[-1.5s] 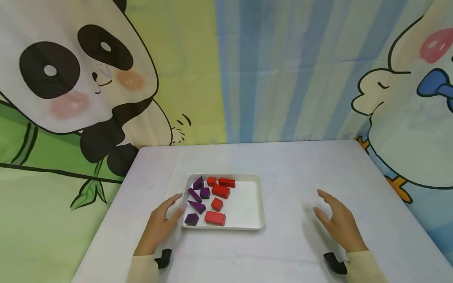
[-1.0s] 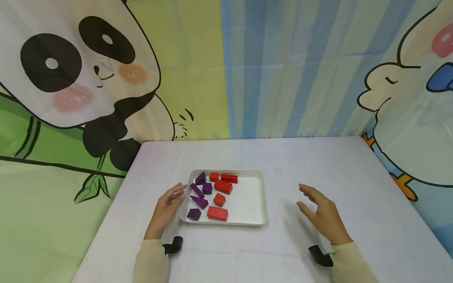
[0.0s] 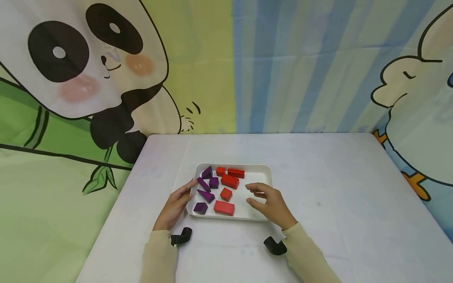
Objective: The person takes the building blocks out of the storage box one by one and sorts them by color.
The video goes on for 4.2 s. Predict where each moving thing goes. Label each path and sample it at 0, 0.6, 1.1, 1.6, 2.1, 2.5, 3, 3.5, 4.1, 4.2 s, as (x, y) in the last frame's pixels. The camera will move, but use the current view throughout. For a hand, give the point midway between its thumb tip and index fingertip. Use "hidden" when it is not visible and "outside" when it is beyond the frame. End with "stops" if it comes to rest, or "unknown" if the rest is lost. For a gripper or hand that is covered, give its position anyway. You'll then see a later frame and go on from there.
red arch block: (224, 208) (223, 207) (227, 204) (248, 193) (279, 174) (284, 173) stops
right hand: (245, 195) (224, 209) (228, 207) (250, 195) (282, 177) (287, 174) (286, 173) (270, 165) (247, 165) (244, 166)

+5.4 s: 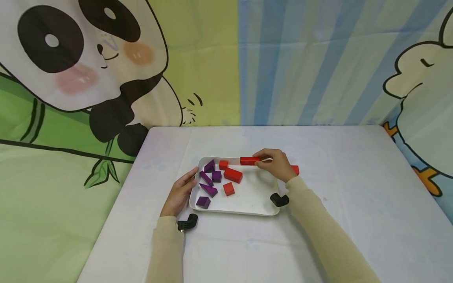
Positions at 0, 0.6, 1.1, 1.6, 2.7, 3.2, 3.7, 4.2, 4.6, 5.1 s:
thin red bar block: (250, 161) (282, 159) (308, 162) (312, 170) stops
thick red rectangular block: (233, 175) (233, 175) (233, 175) (233, 175) (233, 175) (233, 175) (233, 175) (233, 174) (234, 173) (242, 165)
right hand: (253, 161) (286, 158) (312, 162) (316, 170) (291, 158) (264, 158) (243, 165) (233, 175) (235, 174) (243, 165)

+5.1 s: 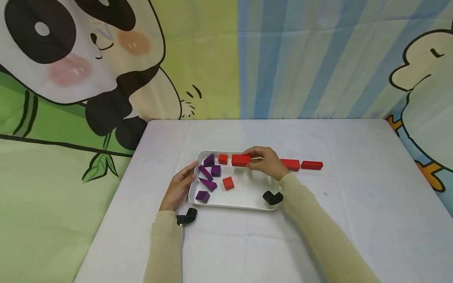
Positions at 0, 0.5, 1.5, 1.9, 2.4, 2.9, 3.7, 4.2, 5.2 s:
thick red rectangular block: (241, 160) (261, 156) (323, 156) (337, 160) (336, 166) stops
right hand: (243, 160) (264, 156) (327, 154) (340, 157) (340, 165) (339, 159) (300, 156) (268, 158) (230, 180)

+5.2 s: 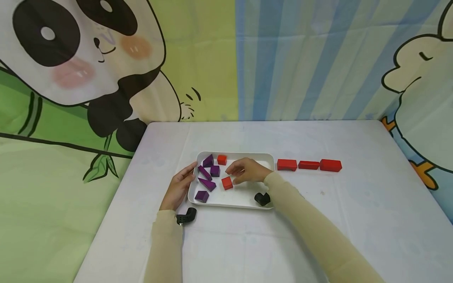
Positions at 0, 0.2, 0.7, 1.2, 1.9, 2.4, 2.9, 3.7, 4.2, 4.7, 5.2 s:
red cube block: (227, 183) (227, 183) (229, 178) (243, 165) (286, 154) (316, 154) (343, 156) (348, 166) stops
right hand: (229, 179) (227, 183) (229, 178) (243, 165) (288, 155) (316, 153) (343, 155) (351, 163) (348, 149) (312, 147) (286, 146)

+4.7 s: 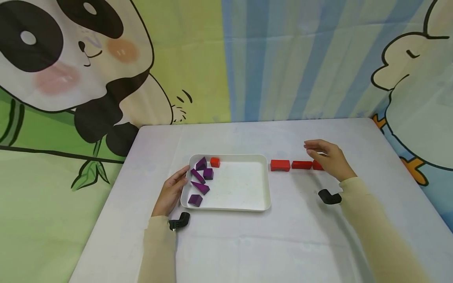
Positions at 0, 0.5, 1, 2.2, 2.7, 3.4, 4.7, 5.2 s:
small orange-red block: (215, 162) (215, 162) (215, 162) (215, 162) (215, 162) (220, 162) (272, 162) (310, 162)
right hand: (304, 147) (278, 147) (253, 152) (219, 162) (216, 162) (220, 162) (273, 161) (311, 159)

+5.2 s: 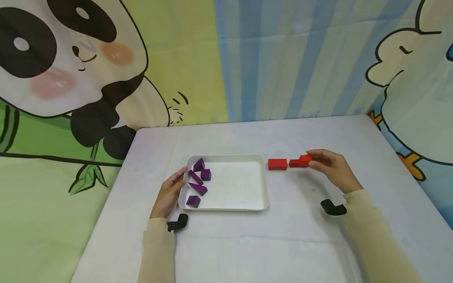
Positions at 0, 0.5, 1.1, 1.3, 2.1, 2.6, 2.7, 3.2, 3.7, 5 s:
small orange-red block: (306, 160) (338, 157) (353, 157) (351, 160) stops
right hand: (307, 158) (340, 156) (355, 156) (354, 158) (351, 150) (315, 150) (308, 150) (269, 153) (236, 156) (204, 174)

